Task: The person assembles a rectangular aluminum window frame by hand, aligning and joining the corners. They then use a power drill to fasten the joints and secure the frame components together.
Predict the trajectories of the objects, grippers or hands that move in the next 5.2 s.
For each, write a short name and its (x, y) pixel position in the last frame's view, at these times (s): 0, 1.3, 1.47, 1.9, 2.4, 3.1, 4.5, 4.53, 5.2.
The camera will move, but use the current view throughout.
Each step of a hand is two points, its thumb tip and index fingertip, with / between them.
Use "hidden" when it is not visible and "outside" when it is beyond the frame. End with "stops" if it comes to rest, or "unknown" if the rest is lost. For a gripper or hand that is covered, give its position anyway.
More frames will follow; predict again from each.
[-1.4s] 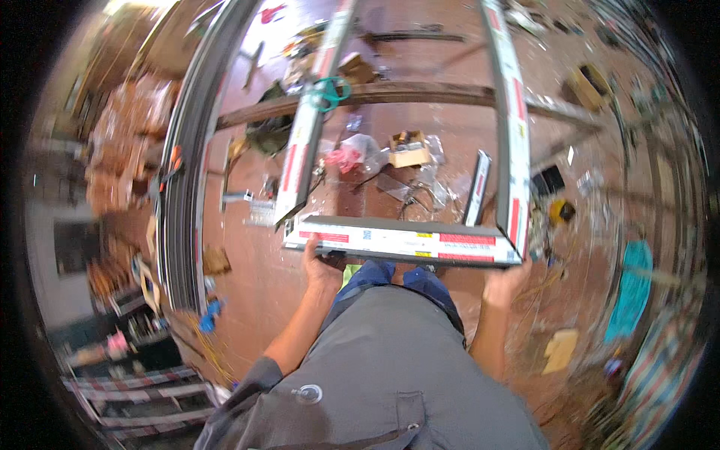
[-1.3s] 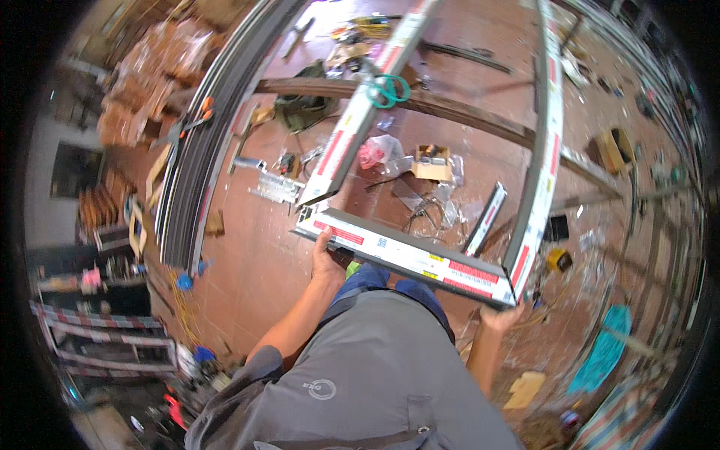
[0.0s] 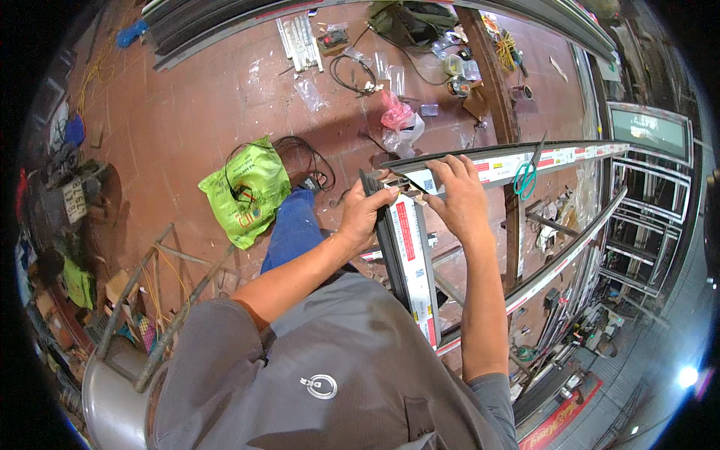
left hand: (394, 189)/(388, 173) (403, 194)/(396, 177) (405, 195)/(397, 178) (412, 201)/(404, 186) (407, 202)/(399, 186) (409, 202)/(403, 188) (412, 206)/(406, 196) (413, 206)/(406, 196) (379, 188)/(382, 183)

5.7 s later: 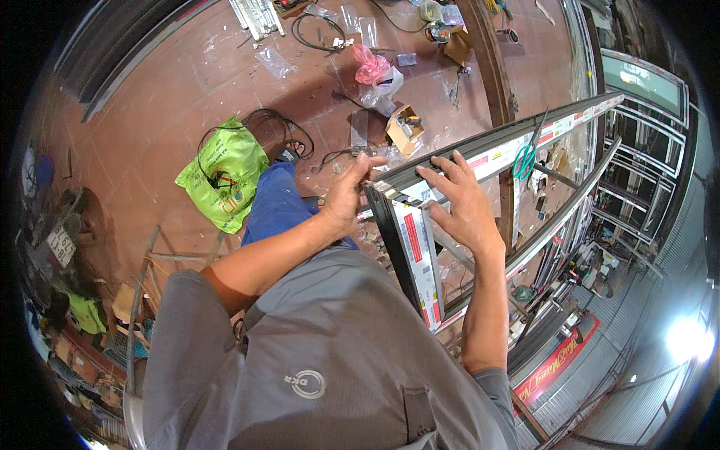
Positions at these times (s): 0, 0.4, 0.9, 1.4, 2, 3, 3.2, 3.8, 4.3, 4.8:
left hand: (360, 153)/(385, 163) (360, 144)/(389, 172) (409, 227)/(395, 197) (412, 220)/(401, 194) (380, 194)/(370, 175) (381, 189)/(365, 174) (368, 186)/(370, 174) (349, 167)/(373, 175) (336, 154)/(373, 175) (357, 183)/(358, 196)
right hand: (432, 206)/(425, 171) (402, 208)/(414, 178) (405, 83)/(415, 92) (380, 146)/(397, 152) (528, 124)/(547, 138) (540, 113)/(546, 133) (537, 110)/(553, 132) (539, 112)/(547, 125) (536, 113)/(544, 126) (537, 117)/(547, 135)

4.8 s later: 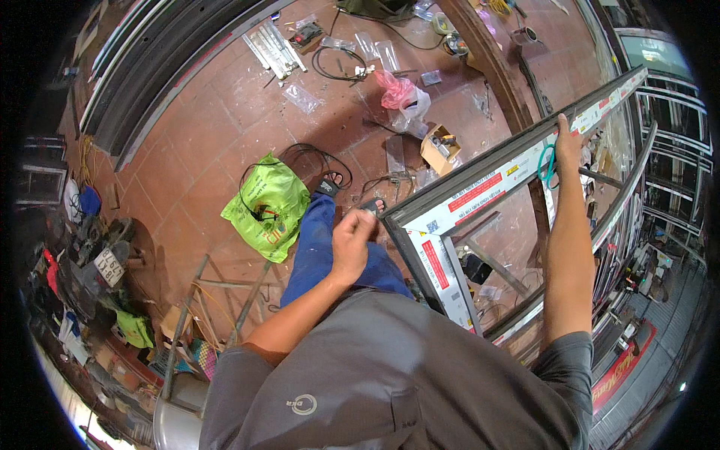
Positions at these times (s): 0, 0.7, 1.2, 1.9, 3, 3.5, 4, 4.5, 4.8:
aluminum window frame with white labeled film: (448, 290) (448, 290) (449, 291) (446, 279) stops
teal-handled scissors: (551, 157) (525, 171) (502, 177) (496, 174) stops
left hand: (368, 215)/(374, 226) (395, 231)/(382, 244) (395, 226)/(383, 241) (395, 219)/(383, 225) (398, 217)/(395, 222) (398, 216)/(395, 228) (393, 206)/(394, 213) (400, 222)/(394, 234) (399, 217)/(398, 233)
right hand: (560, 116)/(576, 133) (538, 126)/(565, 137) (515, 152)/(537, 153) (474, 175)/(525, 155) (399, 195)/(400, 185) (390, 195)/(405, 179) (395, 195)/(401, 190) stops

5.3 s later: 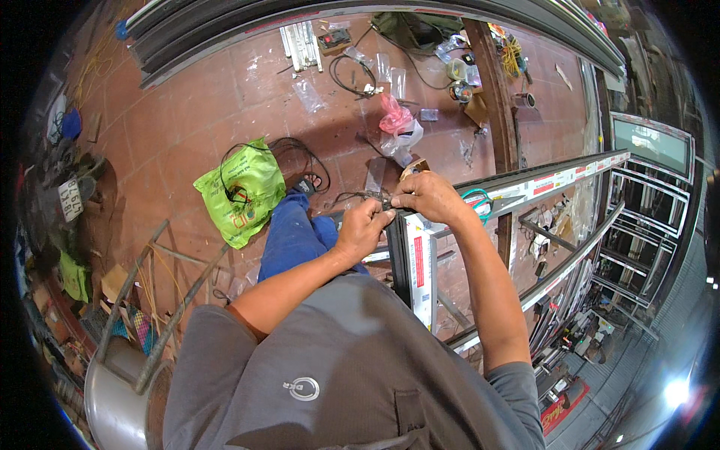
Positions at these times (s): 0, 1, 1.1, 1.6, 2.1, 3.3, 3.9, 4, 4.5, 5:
aluminum window frame with white labeled film: (420, 283) (411, 295) (408, 302) (398, 298) (400, 297) (404, 296) (401, 298) (404, 300) (403, 292) (424, 338)
left hand: (391, 211)/(383, 221) (419, 215)/(404, 205) (415, 205)/(400, 211) (402, 183)/(393, 189) (412, 169)/(406, 175) (400, 186)/(382, 181) (405, 177)/(376, 175) (408, 181)/(378, 177) (381, 156)/(356, 136) (550, 274)/(550, 252)
right hand: (395, 202)/(401, 199) (444, 371)/(441, 367) (407, 388)/(402, 380) (403, 361)/(411, 347) (399, 357)/(392, 351) (400, 358)/(398, 358) (401, 357)/(399, 357) (403, 359)/(401, 359) (405, 365)/(410, 358) (405, 358)/(410, 349)

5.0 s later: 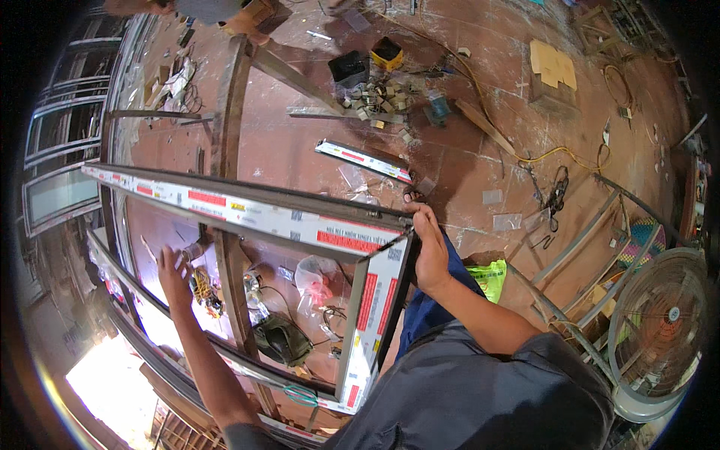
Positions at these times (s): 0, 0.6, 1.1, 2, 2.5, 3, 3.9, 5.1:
aluminum window frame with white labeled film: (369, 326) (363, 330) (358, 333) (359, 326) (363, 328) (361, 321) (362, 325) (381, 307)
left hand: (163, 250)/(167, 246) (154, 176)/(164, 175) (150, 178)/(162, 179) (345, 245)/(355, 246) (391, 286)/(329, 254) (254, 228)/(211, 229) (154, 185)/(167, 186) (325, 402)/(316, 400)
right hand: (420, 214)/(404, 211) (384, 265)/(396, 223) (389, 254)/(395, 219) (406, 253)/(416, 251) (404, 238)/(402, 208) (406, 232)/(397, 208) (406, 201)/(376, 225) (416, 142)/(388, 155)

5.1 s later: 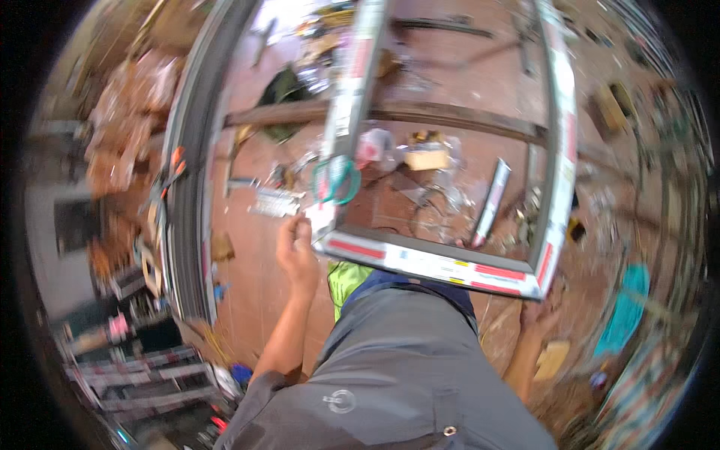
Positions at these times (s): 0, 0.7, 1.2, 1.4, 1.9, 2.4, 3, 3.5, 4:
aluminum window frame with white labeled film: (433, 267) (433, 247) (422, 249) (422, 249) (426, 253) (427, 246) (430, 244) (430, 253) (443, 234)
teal-handled scissors: (336, 172) (336, 172) (336, 172) (336, 172) (333, 169) (326, 173) (177, 263) (189, 264) hidden
left hand: (328, 235)/(321, 219) (330, 219)/(339, 209) (314, 219)/(333, 213) (294, 183)/(306, 175) (343, 181)/(337, 153) (333, 159)/(342, 162) (185, 276)/(185, 268) (187, 284)/(183, 285) (223, 250)/(218, 246)
right hand: (571, 296)/(558, 273) (561, 267)/(549, 251) (559, 277)/(558, 269) (449, 265)/(471, 243) (384, 255)/(400, 218) (386, 253)/(401, 213) (387, 252)/(403, 213) (385, 253)/(405, 213) (556, 275)/(547, 260)

